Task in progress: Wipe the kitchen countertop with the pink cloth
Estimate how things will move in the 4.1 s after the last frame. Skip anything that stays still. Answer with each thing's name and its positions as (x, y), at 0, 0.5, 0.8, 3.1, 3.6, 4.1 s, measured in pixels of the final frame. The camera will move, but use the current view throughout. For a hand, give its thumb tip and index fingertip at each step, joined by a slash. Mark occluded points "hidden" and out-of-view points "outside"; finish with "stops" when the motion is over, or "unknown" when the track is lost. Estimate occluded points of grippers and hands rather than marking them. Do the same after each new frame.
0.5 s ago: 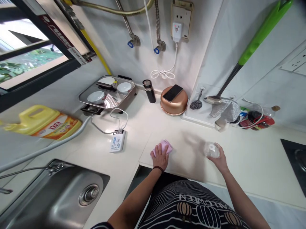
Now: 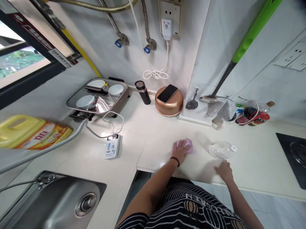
pink cloth: (186, 146) (150, 135) (199, 147) (127, 108) (136, 125) (138, 157)
left hand: (187, 153)/(189, 145) (155, 138)/(152, 133) (200, 154)/(202, 147) (131, 108)/(125, 107) (141, 126)/(137, 122) (142, 162)/(140, 154)

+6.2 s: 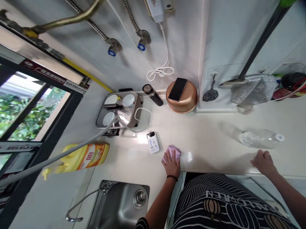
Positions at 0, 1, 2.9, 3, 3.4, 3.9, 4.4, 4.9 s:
pink cloth: (173, 153) (172, 138) (175, 142) (175, 142) (187, 148) (192, 134) (173, 139) (176, 149)
clear plastic bottle with white cap: (260, 139) (260, 139) (203, 149) (202, 149) (241, 139) (249, 137) stops
left hand: (177, 159)/(173, 151) (174, 141)/(172, 134) (174, 148)/(170, 142) (174, 148)/(170, 142) (191, 154)/(189, 145) (194, 139)/(194, 132) (176, 144)/(174, 137) (179, 156)/(178, 146)
right hand: (250, 160)/(258, 150) (249, 159)/(258, 150) (207, 154)/(201, 142) (209, 154)/(203, 142) (237, 144)/(246, 132) (244, 154)/(255, 146) (242, 158)/(253, 149) (241, 158)/(253, 149)

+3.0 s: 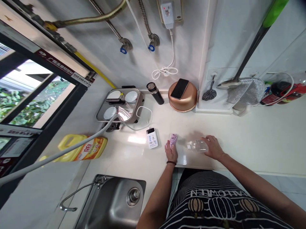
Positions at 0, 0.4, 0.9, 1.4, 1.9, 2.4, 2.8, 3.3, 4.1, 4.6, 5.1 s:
pink cloth: (173, 139) (185, 145) (190, 132) (171, 136) (174, 147) (184, 145) (191, 144) (206, 137) (219, 158) (218, 130) (217, 130)
clear plastic bottle with white cap: (199, 146) (235, 136) (242, 135) stops
left hand: (172, 145)/(168, 139) (188, 151)/(186, 143) (191, 137)/(191, 130) (174, 141)/(172, 134) (176, 153)/(176, 144) unknown
right hand: (205, 150)/(200, 139) (231, 141)/(239, 131) (237, 152)/(247, 146) (236, 157)/(246, 149) stops

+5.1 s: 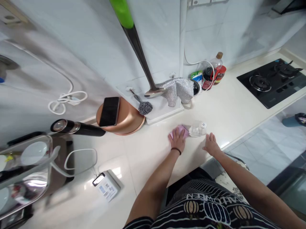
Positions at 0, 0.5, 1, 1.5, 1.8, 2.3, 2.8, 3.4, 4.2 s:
pink cloth: (180, 132) (183, 151) (135, 171) (177, 167) (195, 154) (137, 161) (140, 165) (113, 136) (148, 130)
left hand: (184, 139)/(184, 130) (185, 157)/(186, 149) (140, 173)/(135, 167) (182, 174)/(181, 163) (199, 160)/(199, 150) (143, 165)/(137, 159) (144, 167)/(138, 162) (120, 137)/(116, 131) (151, 134)/(149, 126)

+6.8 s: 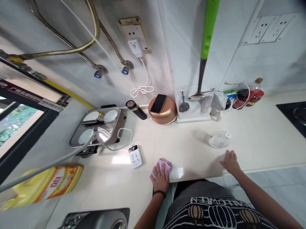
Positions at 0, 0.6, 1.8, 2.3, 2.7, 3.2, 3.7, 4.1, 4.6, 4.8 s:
pink cloth: (163, 168) (203, 159) (216, 159) (224, 155) (230, 151) (238, 147) (216, 141) (213, 143) (208, 131) (205, 127)
clear plastic bottle with white cap: (220, 140) (220, 140) (221, 138) (206, 137) (206, 144) (193, 132) (184, 131) (177, 131) stops
left hand: (166, 172)/(164, 164) (193, 157)/(193, 149) (221, 148)/(217, 131) (204, 147)/(200, 134) (201, 151)/(202, 140) (196, 140)/(189, 128) unknown
right hand: (221, 160)/(228, 151) (220, 161)/(223, 153) (218, 168)/(212, 157) unknown

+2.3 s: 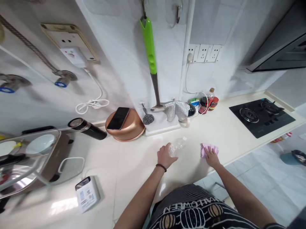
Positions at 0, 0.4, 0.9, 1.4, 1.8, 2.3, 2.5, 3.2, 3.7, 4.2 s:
pink cloth: (197, 160) (202, 156) (208, 150) (188, 148) (186, 151) (180, 140) (177, 136) (193, 126) (196, 129) (201, 120)
clear plastic bottle with white cap: (177, 147) (177, 154) (163, 144) (153, 146) (145, 147) stops
left hand: (176, 158)/(171, 145) (174, 163)/(175, 151) (167, 152)/(159, 141) unknown

